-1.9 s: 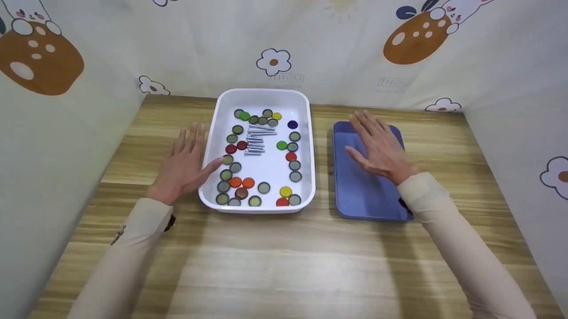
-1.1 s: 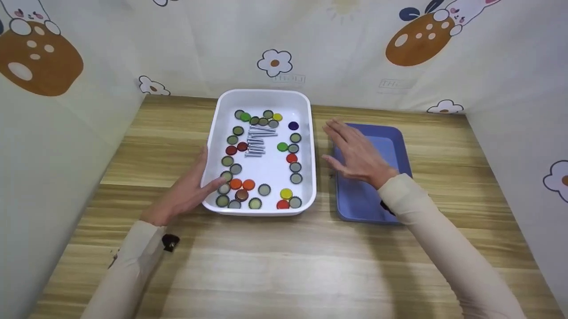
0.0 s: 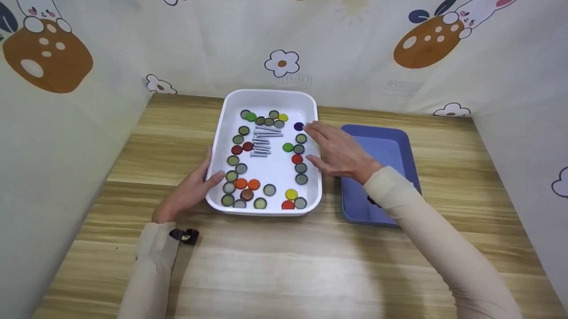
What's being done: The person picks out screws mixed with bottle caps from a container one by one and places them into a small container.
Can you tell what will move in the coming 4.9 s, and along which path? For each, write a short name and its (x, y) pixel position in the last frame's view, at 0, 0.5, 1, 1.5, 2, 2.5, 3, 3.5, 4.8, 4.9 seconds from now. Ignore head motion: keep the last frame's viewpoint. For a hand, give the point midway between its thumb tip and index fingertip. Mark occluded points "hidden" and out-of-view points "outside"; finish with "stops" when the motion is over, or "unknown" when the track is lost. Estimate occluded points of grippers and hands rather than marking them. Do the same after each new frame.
right hand: (302, 145) (290, 147) (282, 146) (278, 145) (272, 148) (270, 146) (265, 143) (259, 145) (260, 155) (260, 156)

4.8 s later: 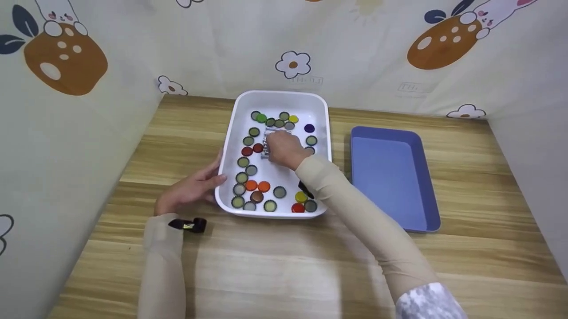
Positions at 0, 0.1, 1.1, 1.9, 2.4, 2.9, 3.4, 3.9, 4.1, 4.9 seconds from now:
short silver screw: (268, 158) (268, 158) (269, 159) (273, 157) (274, 153) (281, 142) (293, 133) (312, 130) (319, 129) (341, 131)
right hand: (270, 157) (270, 158) (270, 161) (275, 156) (279, 151) (286, 144) (295, 136) (312, 131) (320, 130) (345, 132)

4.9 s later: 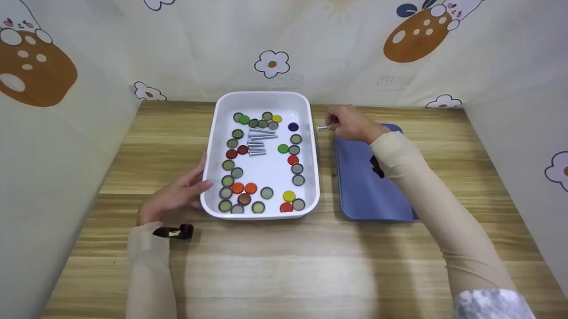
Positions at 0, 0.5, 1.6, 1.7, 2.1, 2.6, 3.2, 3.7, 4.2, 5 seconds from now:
short silver screw: (324, 128) (333, 130) (351, 135) (352, 136) (355, 139) (357, 139) (361, 138) (359, 136) hidden hidden
right hand: (328, 129) (336, 133) (353, 138) (353, 138) (356, 141) (358, 140) (361, 141) (360, 140) (354, 139) (343, 137)

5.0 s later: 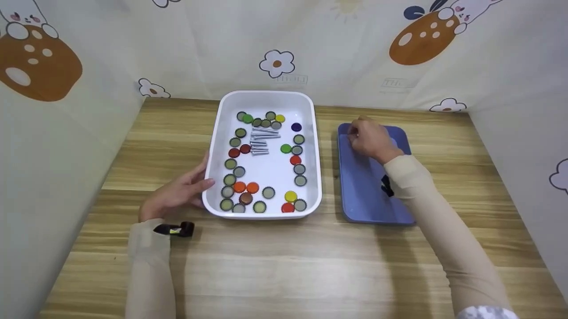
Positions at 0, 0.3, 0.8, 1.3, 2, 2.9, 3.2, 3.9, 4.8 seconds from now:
right hand: (346, 138) (345, 144) (333, 145) (319, 142) (302, 134) (284, 137) (278, 136) (270, 141) (260, 150)

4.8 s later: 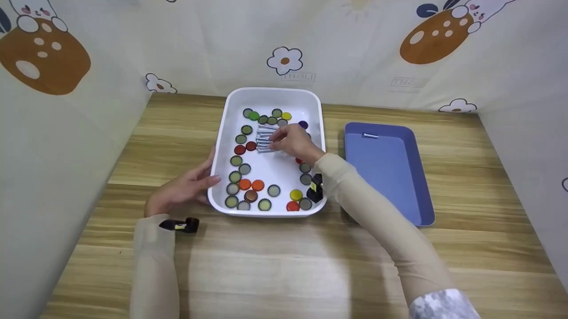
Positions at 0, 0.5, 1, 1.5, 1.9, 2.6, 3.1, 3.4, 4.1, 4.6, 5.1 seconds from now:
short silver screw: (266, 151) (266, 151) (266, 151) (266, 152) (267, 152) (268, 152) (265, 148) (265, 147) (281, 138) (296, 133) (311, 129)
right hand: (266, 148) (268, 150) (267, 154) (268, 155) (267, 156) (271, 152) (272, 148) (273, 146) (285, 139) (299, 135) (314, 130)

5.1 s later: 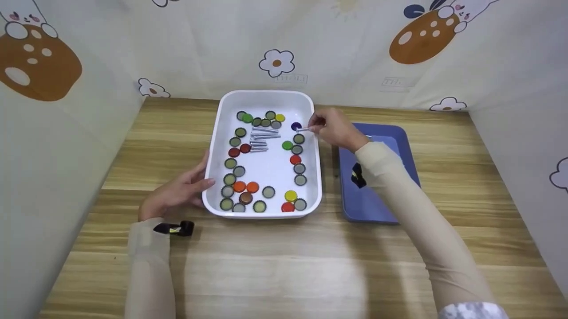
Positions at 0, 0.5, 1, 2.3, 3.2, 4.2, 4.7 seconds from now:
short silver screw: (304, 129) (315, 131) (326, 133) (359, 144) (362, 140) stops
right hand: (307, 131) (319, 134) (329, 136) (361, 146) (365, 142) stops

